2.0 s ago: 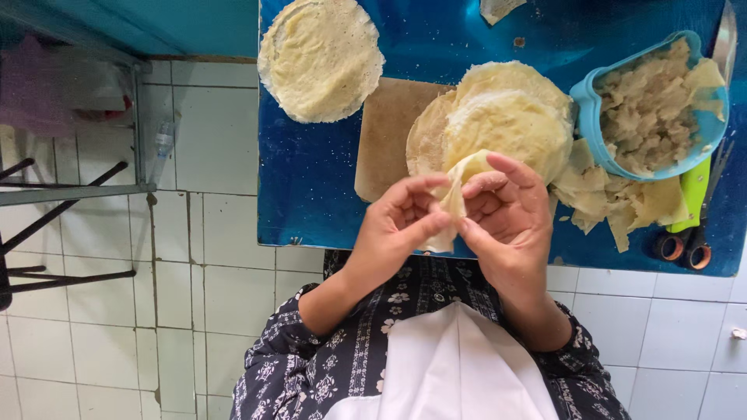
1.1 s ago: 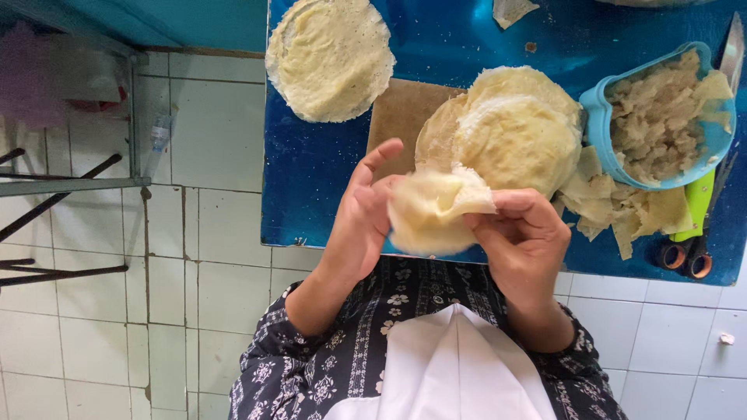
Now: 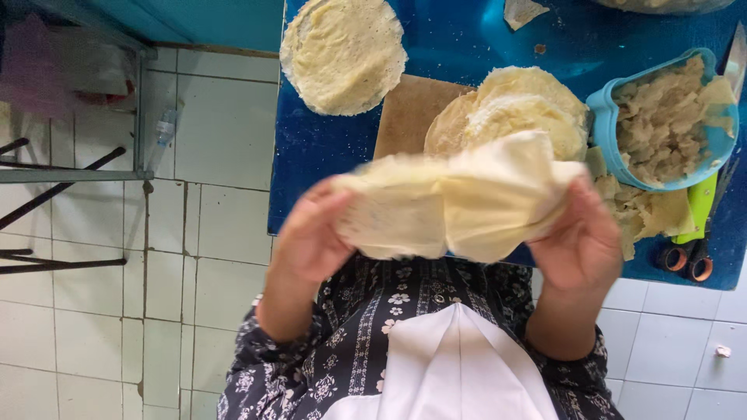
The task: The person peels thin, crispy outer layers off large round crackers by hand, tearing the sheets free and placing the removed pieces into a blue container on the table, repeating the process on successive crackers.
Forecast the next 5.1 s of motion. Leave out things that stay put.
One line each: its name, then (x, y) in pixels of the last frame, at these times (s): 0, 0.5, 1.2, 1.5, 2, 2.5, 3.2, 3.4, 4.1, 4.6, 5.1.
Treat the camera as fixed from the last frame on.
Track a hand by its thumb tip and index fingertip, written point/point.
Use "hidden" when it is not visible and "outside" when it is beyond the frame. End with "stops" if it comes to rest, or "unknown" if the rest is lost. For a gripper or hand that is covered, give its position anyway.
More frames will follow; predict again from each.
thin round pale yellow sheet: (391, 210) (340, 27) (349, 46) (349, 46) (349, 46) (349, 46) hidden hidden hidden hidden hidden
thin round pale yellow sheet: (504, 196) (636, 199) (448, 188) (455, 223) (365, 153) (356, 57) (354, 76) stops
thin round pale yellow sheet: hidden hidden hidden hidden hidden (527, 147) (499, 173) (501, 165) (438, 186) (398, 159) (433, 170)
thin round pale yellow sheet: hidden hidden hidden hidden hidden (532, 147) (510, 176) (511, 167) (445, 186) (401, 159) (441, 169)
left hand: (346, 192)/(361, 182) (365, 67)/(361, 36) (415, 202)/(437, 179) (424, 213)/(451, 196) (375, 139)/(366, 122) (408, 91)/(409, 75) (466, 204)/(469, 193) (464, 200)/(470, 186) (382, 158)/(401, 153) (374, 166)/(381, 157) (431, 206)/(437, 191)
right hand: (581, 190)/(569, 161) (689, 212)/(688, 167) (419, 270)/(412, 247) (499, 224)/(508, 181) (507, 181)/(513, 167) (513, 204)/(517, 199) (490, 197)/(493, 184) (479, 213)/(499, 179) (568, 216)/(550, 178) (527, 197)/(546, 159) (459, 224)/(460, 205)

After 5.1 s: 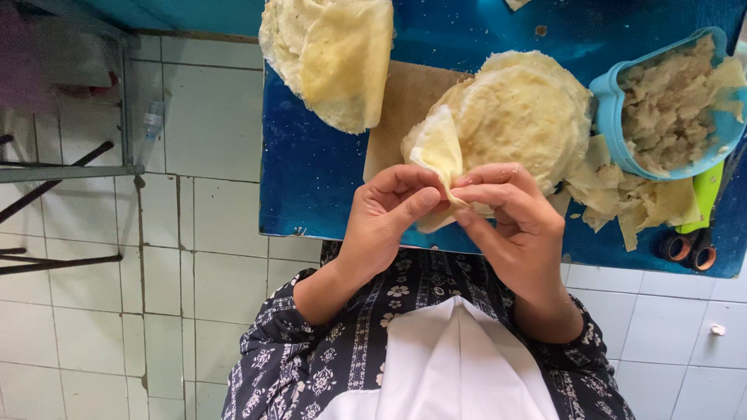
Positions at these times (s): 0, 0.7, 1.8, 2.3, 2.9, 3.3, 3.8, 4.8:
thin round pale yellow sheet: (432, 157) (429, 159) (427, 196) (342, 171) (348, 59) hidden hidden hidden
thin round pale yellow sheet: (441, 157) (440, 158) (443, 195) (569, 185) (398, 13) (354, 36) stops
thin round pale yellow sheet: hidden hidden hidden hidden hidden hidden (500, 147) (453, 156)
thin round pale yellow sheet: hidden hidden hidden hidden hidden hidden (503, 147) (458, 156)
thin round pale yellow sheet: hidden hidden hidden hidden hidden hidden (517, 147) (498, 144)
thin round pale yellow sheet: hidden hidden hidden hidden hidden hidden (516, 147) (496, 144)
left hand: (430, 194)/(436, 179) (445, 217)/(436, 194) (430, 198)/(438, 170) (270, 137)/(289, 116) (363, 130)/(357, 84) (380, 164)/(378, 144) (492, 184)/(494, 151) (443, 160)/(441, 157)
right hand: (459, 212)/(460, 193) (459, 215)/(456, 209) (466, 196)/(458, 182) (647, 193)/(627, 160) (392, 63)/(377, 34) (489, 169)/(498, 156) (520, 173)/(517, 170) (508, 158)/(501, 154)

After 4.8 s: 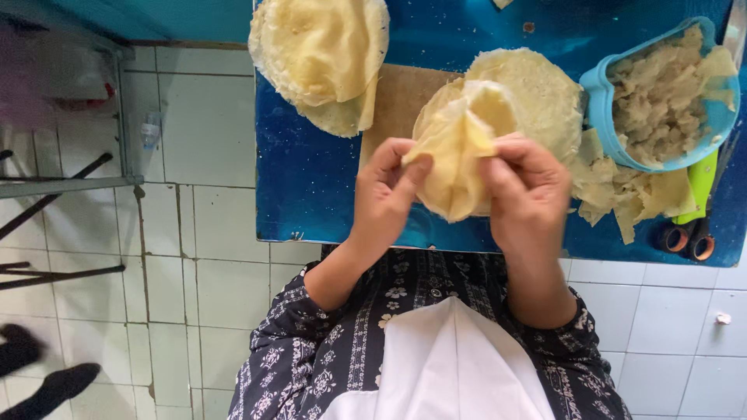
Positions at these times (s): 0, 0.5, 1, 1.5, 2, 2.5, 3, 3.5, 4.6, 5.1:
thin round pale yellow sheet: (439, 157) (396, 140) (427, 162) (428, 158) (429, 155) (431, 184) (437, 183) (403, 170) hidden hidden
thin round pale yellow sheet: (444, 157) (397, 140) (433, 162) (436, 159) (437, 157) (450, 187) (445, 185) (473, 171) (319, 30) (317, 44)
thin round pale yellow sheet: (479, 146) (666, 121) (529, 119) (529, 119) (529, 119) (529, 119) (529, 119) (529, 119) (527, 116) (500, 204)
thin round pale yellow sheet: (476, 146) (666, 121) (527, 119) (527, 119) (527, 119) (527, 119) (527, 119) (527, 119) (524, 116) (495, 204)
left hand: (428, 162)/(427, 158) (371, 160)/(371, 127) (450, 237)/(436, 206) (419, 211)/(412, 182) (425, 208)/(426, 197) (401, 189)/(406, 168) (432, 191)/(436, 169) (337, 166)/(352, 160) (377, 109)/(379, 66) (451, 195)/(465, 161)
right hand: (493, 158)/(486, 154) (603, 139)/(605, 117) (474, 180)/(474, 174) (448, 198)/(454, 182) (435, 211)/(448, 188) (478, 194)/(486, 180) (445, 204)/(452, 180) (546, 162)/(529, 145) (523, 125)/(542, 100) (500, 164)/(490, 161)

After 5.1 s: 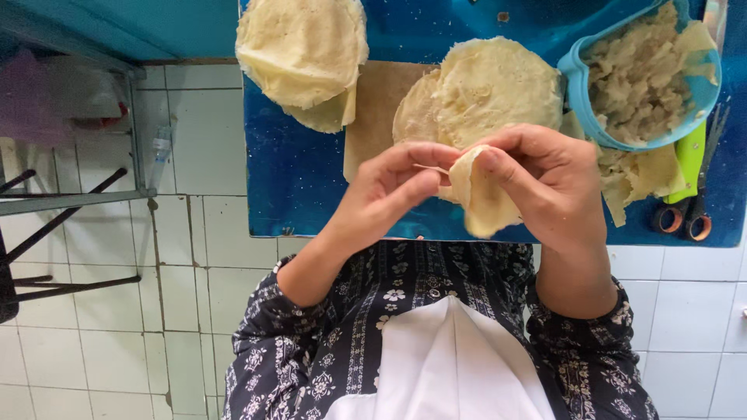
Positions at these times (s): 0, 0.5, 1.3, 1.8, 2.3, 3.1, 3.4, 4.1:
thin round pale yellow sheet: (483, 191) (452, 161) (457, 164) (462, 177) (444, 195) (313, 45) hidden hidden
thin round pale yellow sheet: (479, 191) (451, 161) (443, 166) (445, 179) (421, 191) (129, 61) (318, 43) (310, 58)
left hand: (442, 189)/(456, 156) (417, 184)/(428, 170) (429, 206)/(424, 189) (415, 199)/(420, 168) (395, 185)/(400, 176) (127, 59)/(121, 52) (362, 86)/(351, 41) (442, 159)/(442, 131)
right hand: (489, 157)/(479, 154) (465, 157)/(473, 144) (461, 203)/(455, 197) (471, 190)/(478, 174) (493, 184)/(487, 174) (346, 108)/(324, 83) (442, 168)/(437, 145) (485, 134)/(489, 128)

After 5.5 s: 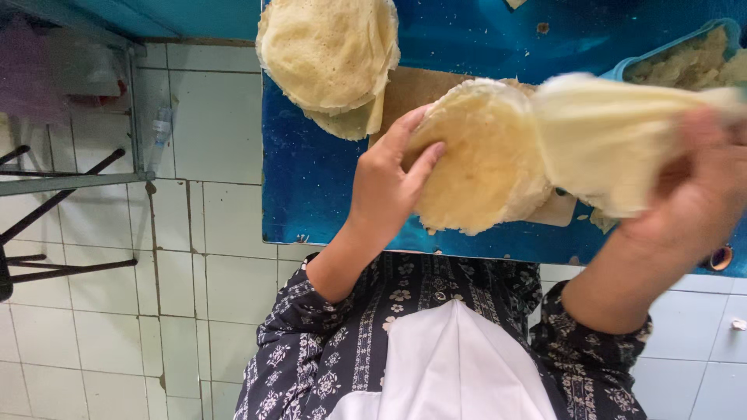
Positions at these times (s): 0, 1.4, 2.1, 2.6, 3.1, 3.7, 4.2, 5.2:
thin round pale yellow sheet: (619, 140) (472, 183) (632, 87) hidden hidden hidden hidden hidden
thin round pale yellow sheet: (619, 140) (453, 188) (206, 164) (332, 37) (332, 51) stops
thin round pale yellow sheet: hidden hidden hidden hidden (460, 163) (460, 171) (440, 156) (655, 86)
thin round pale yellow sheet: hidden hidden hidden hidden (460, 163) (460, 171) (440, 156) (657, 86)
stack of round pale yellow sheets: (481, 154) (497, 140) stops
left hand: (443, 144)/(426, 99) (420, 213)/(429, 202) (144, 171)/(163, 142) (395, 86)/(380, 30) (449, 229)/(452, 180) (450, 136)/(455, 126) (454, 242)/(454, 242) (466, 187)/(468, 165)
right hand: (685, 125)/(711, 116) (480, 207)/(480, 202) (714, 96)/(716, 75) (417, 186)/(395, 148) (481, 209)/(481, 198) (456, 238)/(449, 199) (470, 172)/(470, 167) (672, 125)/(715, 80)

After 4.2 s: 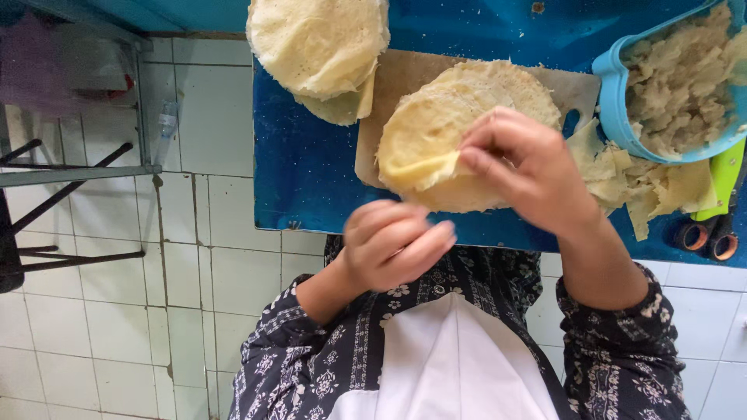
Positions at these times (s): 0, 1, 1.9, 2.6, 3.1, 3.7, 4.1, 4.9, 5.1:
thin round pale yellow sheet: (432, 142) (653, 63) (465, 148) (451, 188) (322, 132) (317, 36) (317, 36) (317, 36) hidden
thin round pale yellow sheet: (432, 142) (654, 63) (478, 144) (483, 187) (595, 168) (586, 200) (455, 145) (405, 120) (333, 42)
left hand: (447, 231)/(445, 230) (460, 174)/(462, 152) (424, 194)/(437, 152) (430, 171)/(438, 153) (259, 110)/(264, 81) unknown
right hand: (464, 159)/(464, 154) (673, 105)/(718, 56) (460, 204)/(461, 199) (506, 171)/(502, 163) (663, 170)/(648, 141) (623, 200)/(633, 180) (435, 204)/(421, 181) (475, 205)/(481, 197) (476, 189)/(483, 171)

